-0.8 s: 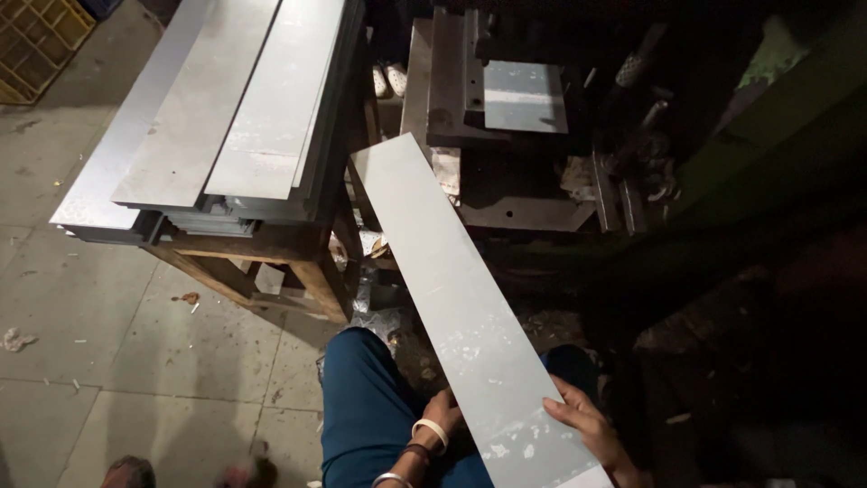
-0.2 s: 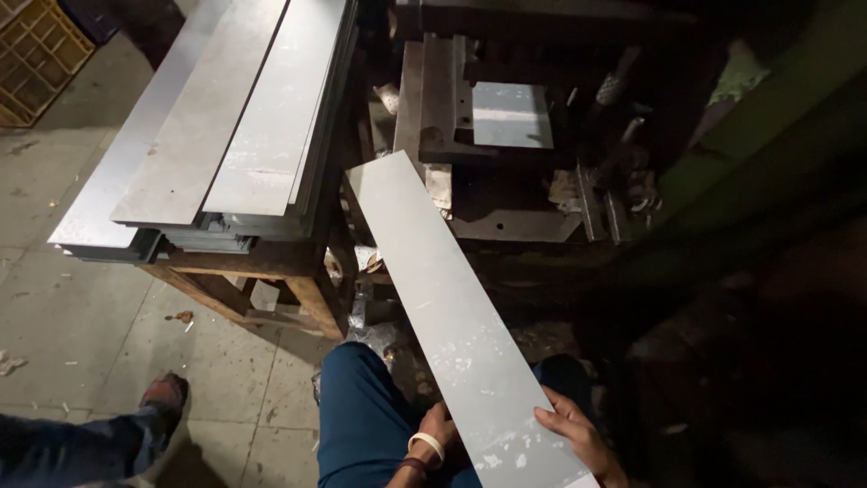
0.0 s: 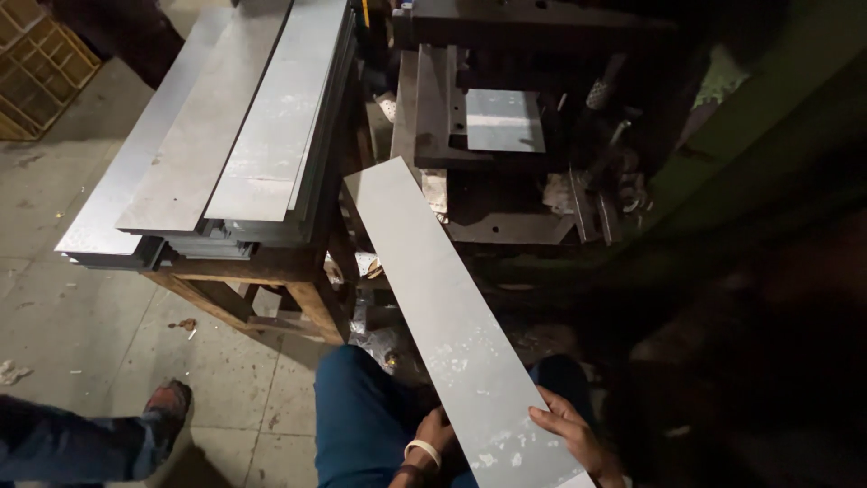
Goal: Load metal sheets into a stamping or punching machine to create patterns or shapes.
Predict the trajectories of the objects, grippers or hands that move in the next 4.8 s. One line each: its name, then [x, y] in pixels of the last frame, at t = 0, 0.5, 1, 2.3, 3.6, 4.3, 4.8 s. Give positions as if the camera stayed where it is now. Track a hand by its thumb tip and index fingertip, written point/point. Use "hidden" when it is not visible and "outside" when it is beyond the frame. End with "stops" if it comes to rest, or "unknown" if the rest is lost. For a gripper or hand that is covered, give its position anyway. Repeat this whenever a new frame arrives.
long grey metal sheet with white speckles: [452, 329] [451, 328] [445, 327] [447, 324] [453, 333] [450, 326] [456, 347]
left hand: [463, 420]/[455, 408] [467, 429]/[458, 418] [467, 431]/[462, 418] [464, 421]/[461, 409] [462, 401]/[471, 394] [475, 417]/[481, 403] [470, 415]/[475, 397]
right hand: [531, 407]/[507, 390] [535, 409]/[508, 392] [534, 410]/[510, 395] [535, 413]/[509, 395] [556, 443]/[533, 418] [576, 456]/[552, 426] [568, 455]/[547, 431]

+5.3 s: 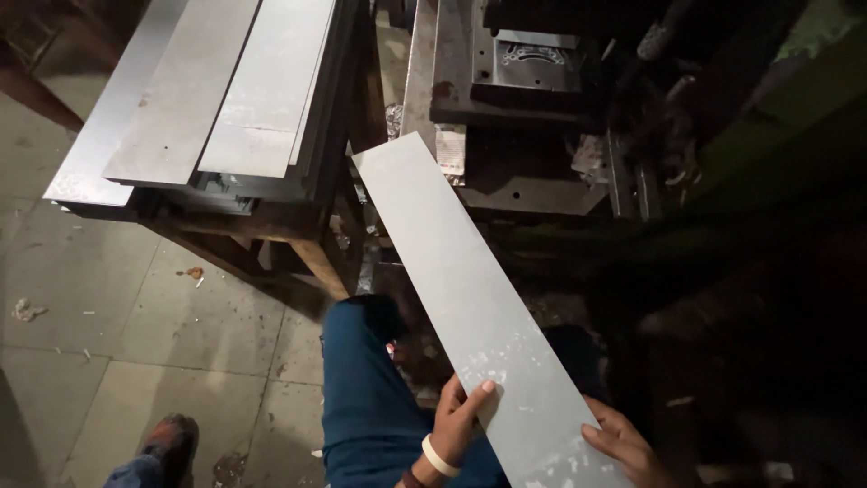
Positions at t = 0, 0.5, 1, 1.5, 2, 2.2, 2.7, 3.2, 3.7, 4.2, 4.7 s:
long grey metal sheet with white speckles: [473, 312] [473, 311] [484, 313] [566, 296] [563, 255] [559, 225] [544, 196] [543, 195] [541, 196] [538, 182] [539, 136]
left hand: [487, 383]/[493, 368] [489, 379]/[495, 362] [517, 426]/[518, 401] [566, 404]/[572, 385] [544, 395]/[547, 356] [534, 362]/[521, 312] [509, 301]/[497, 258] [503, 296]/[493, 255] [502, 293]/[491, 252] [511, 303]/[494, 260] [506, 233]/[506, 203]
right hand: [584, 426]/[557, 398] [586, 422]/[561, 396] [622, 456]/[604, 426] [646, 458]/[635, 427] [643, 438]/[626, 404] [628, 392]/[609, 359] [606, 334]/[594, 308] [601, 341]/[588, 314] [595, 331]/[583, 301] [596, 306]/[589, 282] [587, 231]/[574, 212]

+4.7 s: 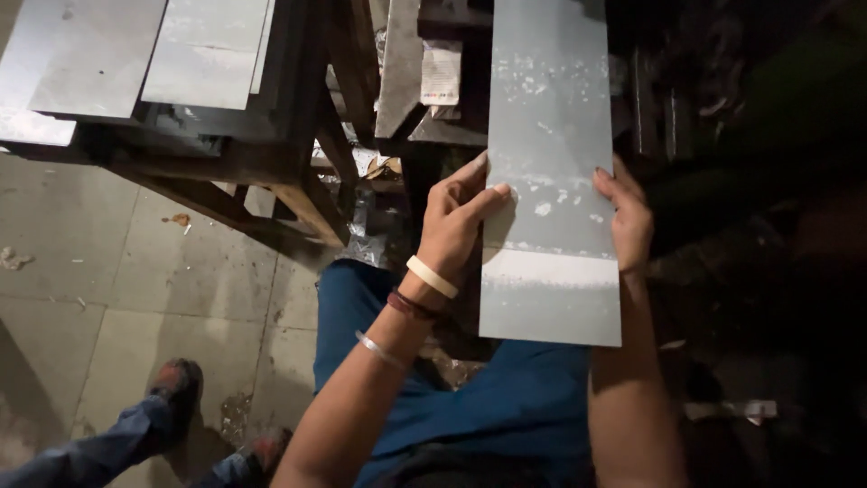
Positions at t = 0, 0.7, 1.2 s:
right hand: [602, 183]/[587, 159] [553, 307]/[527, 294] [554, 311]/[524, 316]

